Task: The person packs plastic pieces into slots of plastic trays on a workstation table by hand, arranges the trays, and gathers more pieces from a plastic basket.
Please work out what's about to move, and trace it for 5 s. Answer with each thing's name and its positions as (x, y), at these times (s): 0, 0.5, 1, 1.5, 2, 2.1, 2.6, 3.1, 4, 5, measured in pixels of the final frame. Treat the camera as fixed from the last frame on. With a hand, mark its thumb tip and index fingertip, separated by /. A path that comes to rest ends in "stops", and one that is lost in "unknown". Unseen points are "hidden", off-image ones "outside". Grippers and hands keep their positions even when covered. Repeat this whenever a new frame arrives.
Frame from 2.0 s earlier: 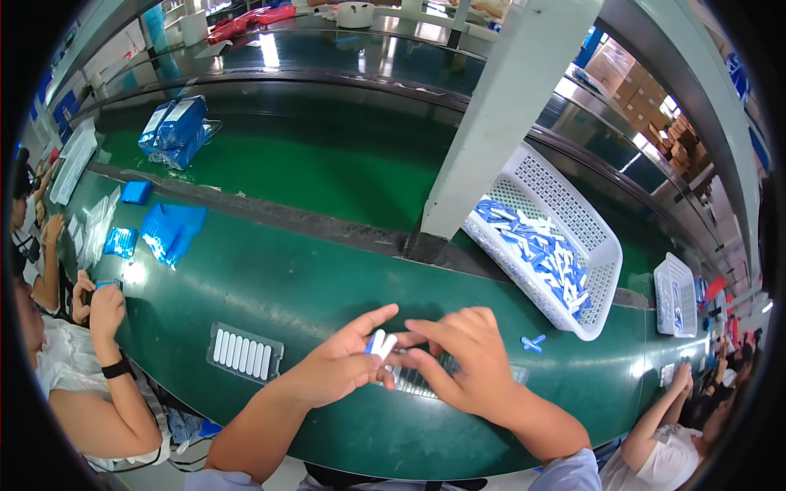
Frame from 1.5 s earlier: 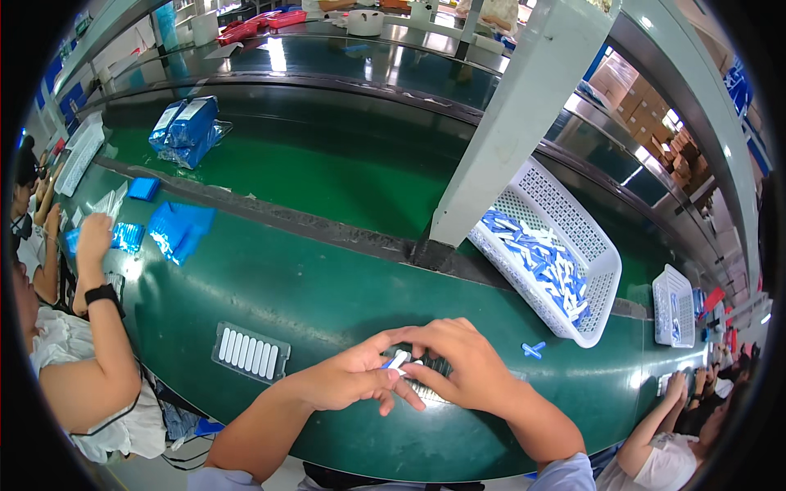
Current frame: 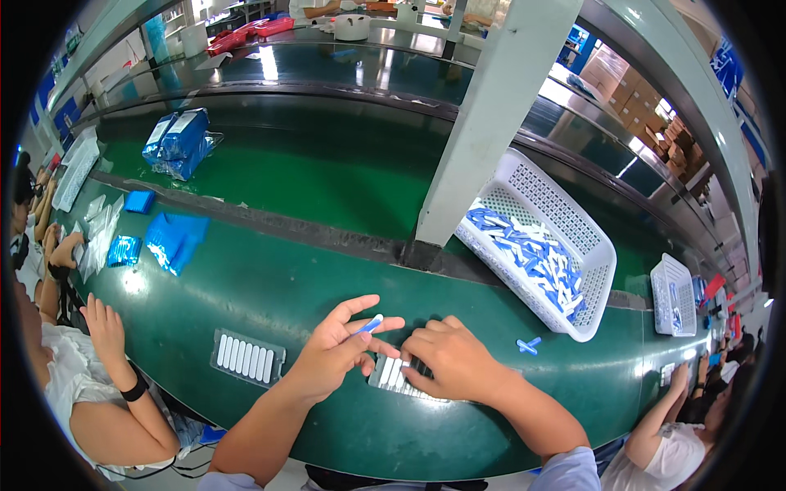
blue and white plastic piece: hidden hidden (370, 325) (397, 365) (428, 353) (434, 351) (418, 371) stops
blue and white plastic piece: (371, 324) (387, 348) (412, 375) hidden hidden hidden hidden hidden hidden hidden
left hand: (373, 330)/(376, 299) (392, 354)/(405, 334) (371, 326)/(381, 321) (403, 364)/(395, 330) (402, 386)/(403, 378) (401, 383)/(404, 374) (405, 390)/(411, 377) (412, 395)/(433, 380) (512, 309)/(539, 268) (523, 294)/(546, 282)
right hand: (410, 370)/(415, 363) (413, 341)/(410, 329) (417, 367)/(419, 351) (419, 373)/(414, 375) (449, 360)/(444, 360) (456, 355)/(454, 357) (421, 407)/(421, 388) (584, 297)/(620, 274) (569, 320)/(602, 287) (574, 312)/(602, 287)

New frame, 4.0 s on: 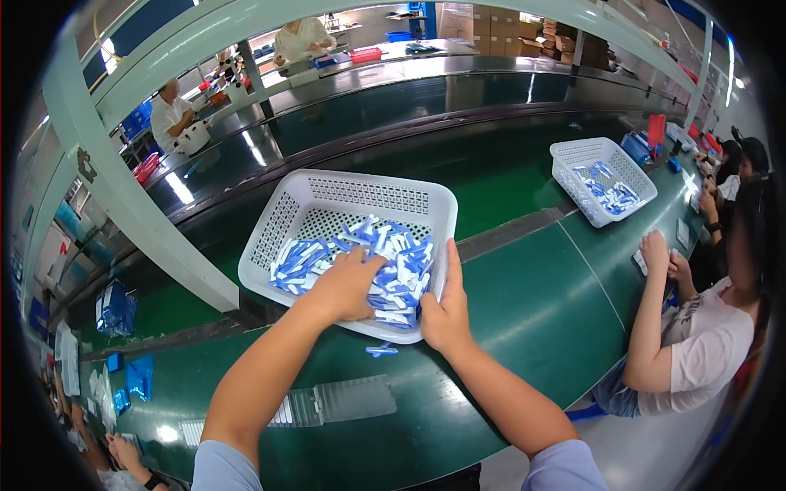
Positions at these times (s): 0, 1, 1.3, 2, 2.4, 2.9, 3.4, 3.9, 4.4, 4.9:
handful of blue and white plastic pieces: hidden hidden hidden (381, 249) (377, 226) (368, 227) (366, 244) (333, 266) (321, 416) (314, 418)
left hand: (371, 315)/(381, 263) (379, 295)/(400, 270) (384, 281)/(398, 262) (398, 281)/(399, 252) (397, 236)/(397, 232) (398, 239)/(399, 245) (394, 250)/(392, 254) (361, 266)/(373, 286) (353, 415)/(359, 419) (337, 411)/(335, 415)
right hand: (432, 296)/(454, 241) (432, 286)/(453, 241) (432, 289)/(455, 242) (433, 288)/(453, 242) (434, 287)/(455, 241) (434, 288)/(456, 240) (429, 290)/(453, 242) (438, 291)/(476, 246) (337, 448)/(306, 391) (332, 449)/(305, 400)

